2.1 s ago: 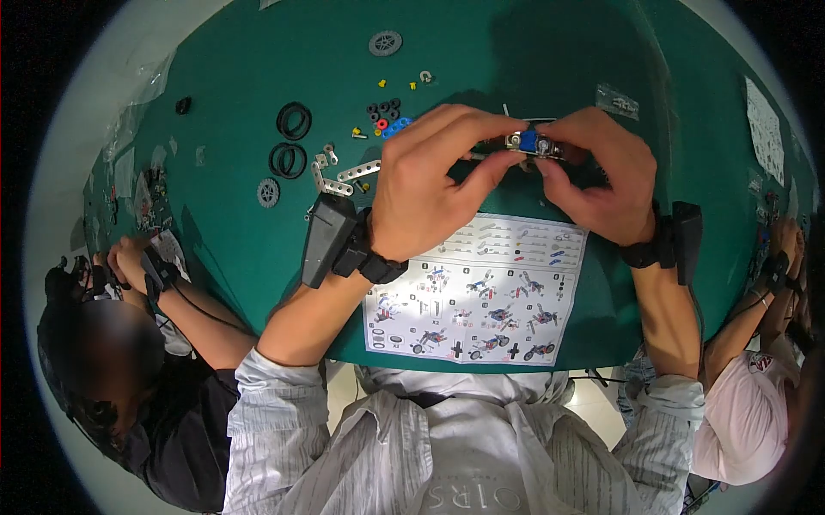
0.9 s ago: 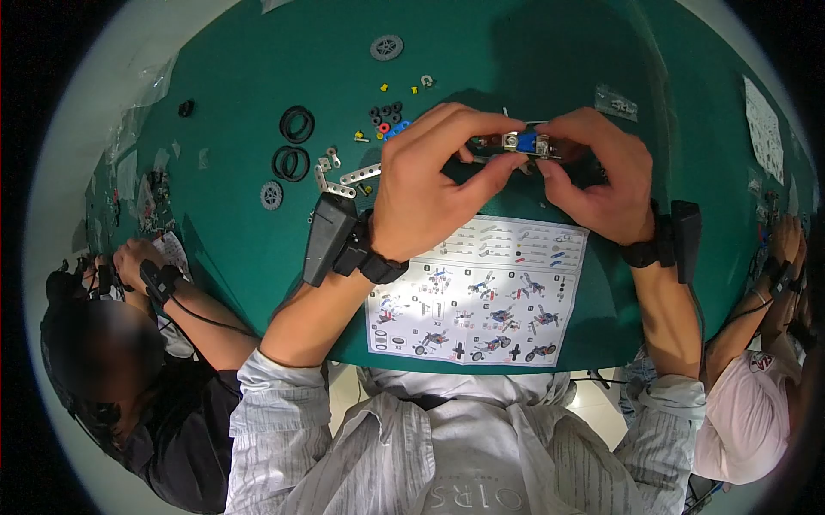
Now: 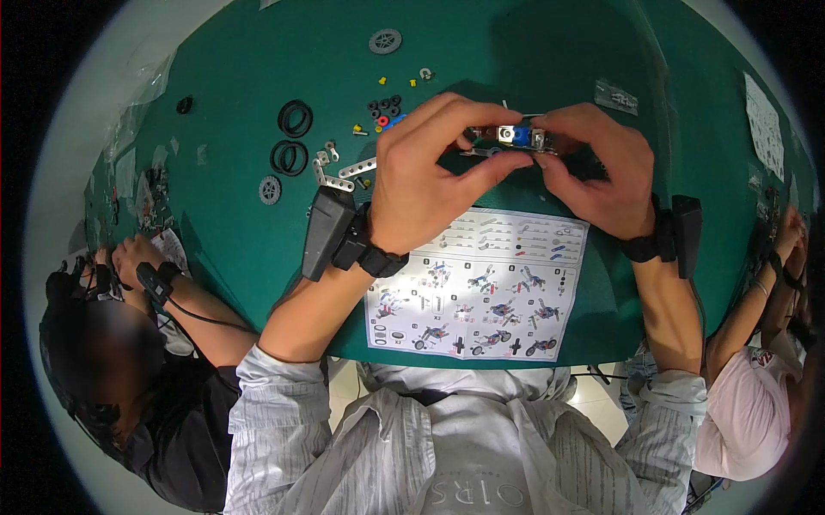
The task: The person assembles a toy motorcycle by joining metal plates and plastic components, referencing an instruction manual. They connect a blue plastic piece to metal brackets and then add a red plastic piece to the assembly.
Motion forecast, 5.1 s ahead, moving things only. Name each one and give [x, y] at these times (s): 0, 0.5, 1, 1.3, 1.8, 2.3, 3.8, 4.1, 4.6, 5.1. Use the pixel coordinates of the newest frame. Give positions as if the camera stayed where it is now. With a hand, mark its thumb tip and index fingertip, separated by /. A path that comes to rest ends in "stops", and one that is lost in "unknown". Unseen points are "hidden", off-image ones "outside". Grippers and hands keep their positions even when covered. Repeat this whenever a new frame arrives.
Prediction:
partly built metal toy motorcycle frame with blue and red pieces: [520, 136] [518, 139] [525, 149] [528, 152] [524, 140] [532, 145] [526, 143] [525, 144] [529, 145] [531, 148]
left hand: [515, 160]/[513, 117] [516, 159]/[510, 121] [517, 170]/[510, 129] [520, 176]/[512, 132] [519, 162]/[516, 117] [513, 159]/[522, 131] [513, 161]/[523, 128] [512, 158]/[520, 135] stops
right hand: [540, 156]/[539, 123] [538, 161]/[538, 123] [541, 169]/[544, 133] [540, 172]/[545, 138] [541, 158]/[546, 125] [543, 156]/[548, 133] [546, 158]/[543, 122] [545, 153]/[542, 121] [546, 154]/[543, 132] [547, 157]/[548, 139]

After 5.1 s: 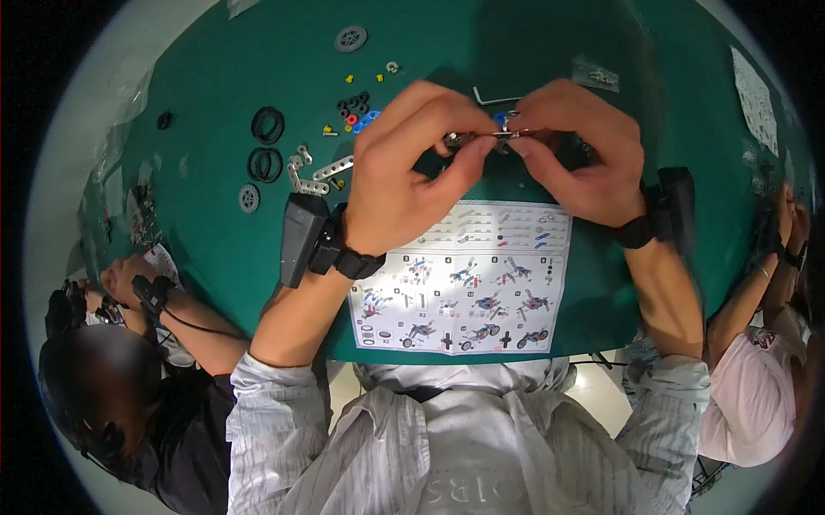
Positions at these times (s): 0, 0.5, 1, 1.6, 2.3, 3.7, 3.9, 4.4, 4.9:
left hand: [479, 142]/[486, 126] [481, 147]/[481, 108] [477, 142]/[474, 114] [481, 142]/[477, 120] [479, 136]/[476, 119] [482, 138]/[478, 126] stops

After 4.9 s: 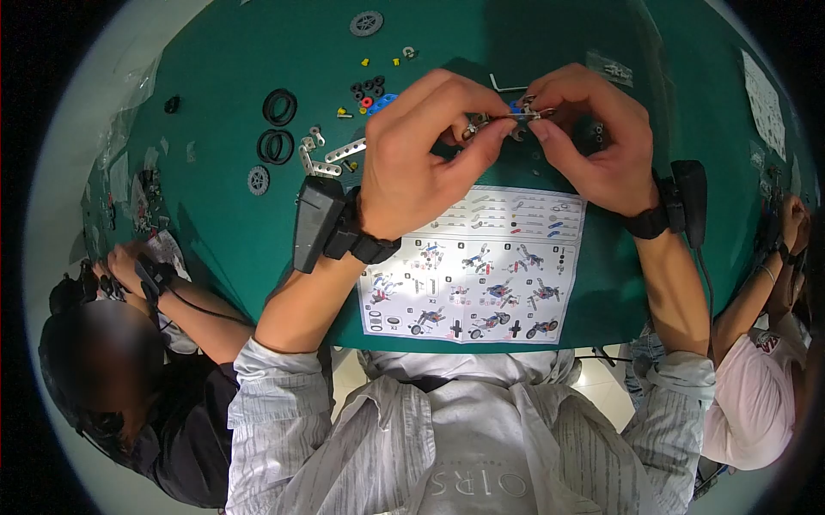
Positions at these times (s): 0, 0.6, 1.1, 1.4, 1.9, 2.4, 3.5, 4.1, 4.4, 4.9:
partly built metal toy motorcycle frame with blue and red pieces: [516, 115] [515, 115] [514, 115] [521, 116] [535, 127] [528, 119] [509, 114] [501, 107] stops
left hand: [498, 128]/[497, 113] [498, 126]/[493, 112] [497, 127]/[495, 114] [496, 128]/[502, 115] [496, 158]/[521, 148] [495, 143]/[513, 134] [505, 133]/[508, 89] [502, 134]/[503, 81] [502, 133]/[490, 93] [490, 117]/[481, 90]
right hand: [534, 125]/[539, 104] [532, 128]/[535, 103] [528, 130]/[535, 106] [533, 135]/[542, 111] [544, 147]/[570, 133] [543, 140]/[561, 124] [538, 122]/[541, 99] [535, 121]/[523, 90] [531, 120]/[528, 94] [527, 132]/[525, 98]

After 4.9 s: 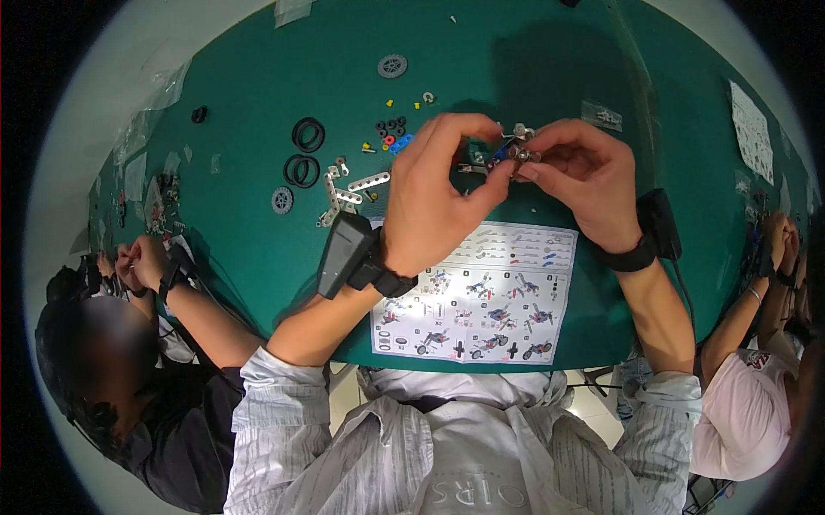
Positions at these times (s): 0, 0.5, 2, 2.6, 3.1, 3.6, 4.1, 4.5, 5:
partly built metal toy motorcycle frame with blue and red pieces: [504, 152] [513, 156] [512, 166] [511, 166] [513, 169] stops
left hand: [498, 159]/[492, 136] [491, 176]/[503, 161] [495, 182]/[499, 165] [492, 185]/[498, 169] [497, 188]/[500, 173] [493, 192]/[502, 175] [501, 189]/[501, 175] [492, 187]/[502, 172] [493, 185]/[502, 172]
right hand: [528, 172]/[527, 144] [523, 178]/[525, 152] [520, 184]/[516, 161] stops

